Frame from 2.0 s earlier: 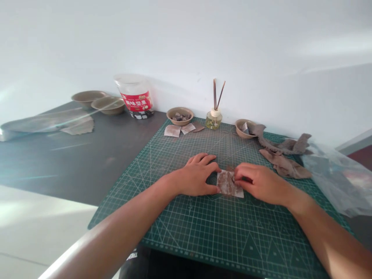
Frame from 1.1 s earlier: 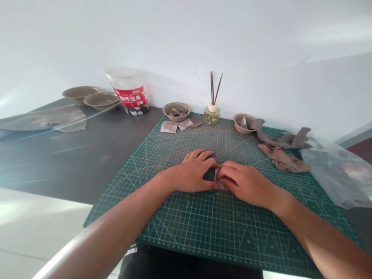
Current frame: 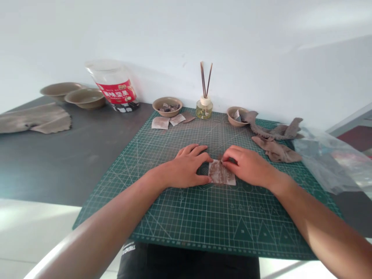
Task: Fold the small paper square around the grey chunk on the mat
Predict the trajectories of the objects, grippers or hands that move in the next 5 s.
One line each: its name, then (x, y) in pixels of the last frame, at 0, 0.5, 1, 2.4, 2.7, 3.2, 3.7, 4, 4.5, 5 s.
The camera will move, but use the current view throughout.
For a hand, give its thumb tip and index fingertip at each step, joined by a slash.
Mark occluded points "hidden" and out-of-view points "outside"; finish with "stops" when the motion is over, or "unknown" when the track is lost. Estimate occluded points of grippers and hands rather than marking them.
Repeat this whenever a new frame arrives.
small grey stone chunk: (222, 163) (229, 175) (216, 169) (223, 160) (217, 166) (225, 174) (215, 173) (217, 178) (222, 160) (226, 177)
right hand: (226, 167)/(227, 168) (226, 175)/(229, 178) (223, 172)/(223, 175) (226, 167)/(228, 169) (222, 170)/(223, 172) (224, 178)/(228, 181) (223, 173)/(222, 176) (223, 177)/(222, 181) (226, 166)/(226, 168) (225, 178)/(227, 180)

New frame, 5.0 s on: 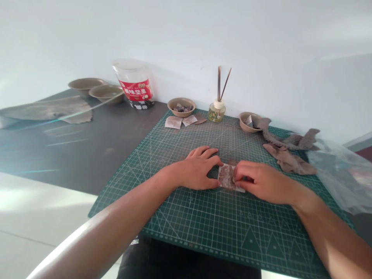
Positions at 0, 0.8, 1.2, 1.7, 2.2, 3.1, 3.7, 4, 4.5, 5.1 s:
small grey stone chunk: (234, 180) (226, 181) (224, 169) (235, 173) (222, 174) (234, 181) (234, 167) (231, 163) (230, 183) (236, 167)
right hand: (233, 181)/(235, 183) (231, 178)/(232, 181) (231, 174)/(231, 176) (233, 177)/(236, 180) (229, 175)/(230, 177) (234, 180)/(236, 183) (234, 172)/(236, 176) (235, 170)/(237, 173) (231, 182)/(235, 184) (235, 174)/(238, 177)

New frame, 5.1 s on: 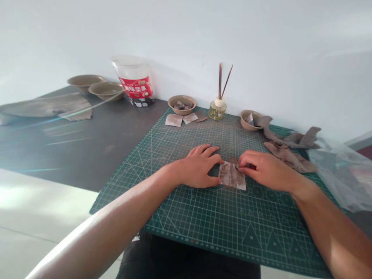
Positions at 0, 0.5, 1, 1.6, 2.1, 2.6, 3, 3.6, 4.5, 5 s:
small grey stone chunk: (238, 167) (230, 181) (232, 162) (224, 173) (237, 167) (225, 180) (227, 176) (229, 185) (238, 168) (226, 178)
right hand: (237, 173)/(240, 177) (235, 179)/(237, 182) (237, 170)/(237, 171) (232, 174)/(233, 176) (237, 173)/(238, 175) (234, 179)/(235, 182) (235, 176)/(236, 179) (234, 184)/(235, 186) (237, 174)/(240, 177) (233, 177)/(235, 180)

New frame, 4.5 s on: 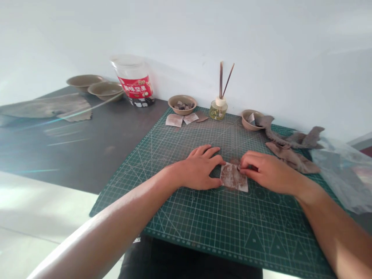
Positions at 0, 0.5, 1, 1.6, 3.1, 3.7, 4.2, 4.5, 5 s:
small grey stone chunk: (239, 168) (228, 179) (237, 168) (240, 157) (250, 165) (247, 167) (249, 157) stops
left hand: (222, 184)/(225, 166) (222, 185)/(225, 166) (222, 184)/(225, 165) (234, 175)/(238, 155) (251, 168)/(253, 167) (239, 146)/(243, 147) (238, 155)/(240, 147) (241, 160)/(252, 157) (234, 162)/(243, 168)
right hand: (239, 174)/(242, 177) (235, 178)/(237, 181) (238, 175)/(241, 178) (244, 162)/(244, 162) (251, 166)/(248, 168) (255, 169)/(254, 168) (252, 165)/(254, 164) stops

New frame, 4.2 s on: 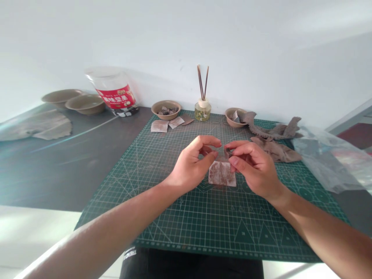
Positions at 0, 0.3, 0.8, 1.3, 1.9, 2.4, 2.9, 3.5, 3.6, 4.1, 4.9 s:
small grey stone chunk: (228, 153) (227, 155) (227, 154) (225, 158) (224, 163) (217, 169) (215, 169) (212, 175) (214, 169) (216, 177) (216, 167)
left hand: (218, 153)/(219, 145) (221, 157)/(229, 154) (215, 161)/(223, 165) (224, 159)/(223, 157) (222, 152)/(216, 166) (206, 174)/(216, 163) (208, 178)/(214, 165) (210, 180)/(212, 165) stops
right hand: (231, 161)/(233, 160) (230, 162)/(230, 162) (231, 160)/(231, 160) (229, 167)/(226, 166) (228, 170)/(226, 169) (219, 173)/(221, 172) (220, 175)/(216, 175) (216, 178)/(216, 180) (217, 173)/(218, 176) (217, 177)/(222, 178) (221, 171)/(225, 174)

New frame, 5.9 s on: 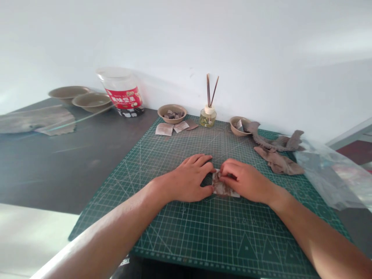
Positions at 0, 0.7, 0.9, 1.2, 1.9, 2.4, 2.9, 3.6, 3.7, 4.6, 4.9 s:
small grey stone chunk: (219, 176) (222, 175) (228, 189) (232, 183) (231, 186) (220, 178) (230, 186) (229, 191) (220, 182) (232, 187) (232, 179)
right hand: (225, 180)/(228, 183) (228, 179)/(231, 182) (228, 188)/(233, 191) (229, 186)/(235, 189) (227, 187)/(233, 189) (226, 181)/(230, 183) (227, 189)/(233, 191) (228, 190)/(233, 192) (227, 183)/(231, 186) (229, 188)/(235, 190) (229, 184)/(235, 187)

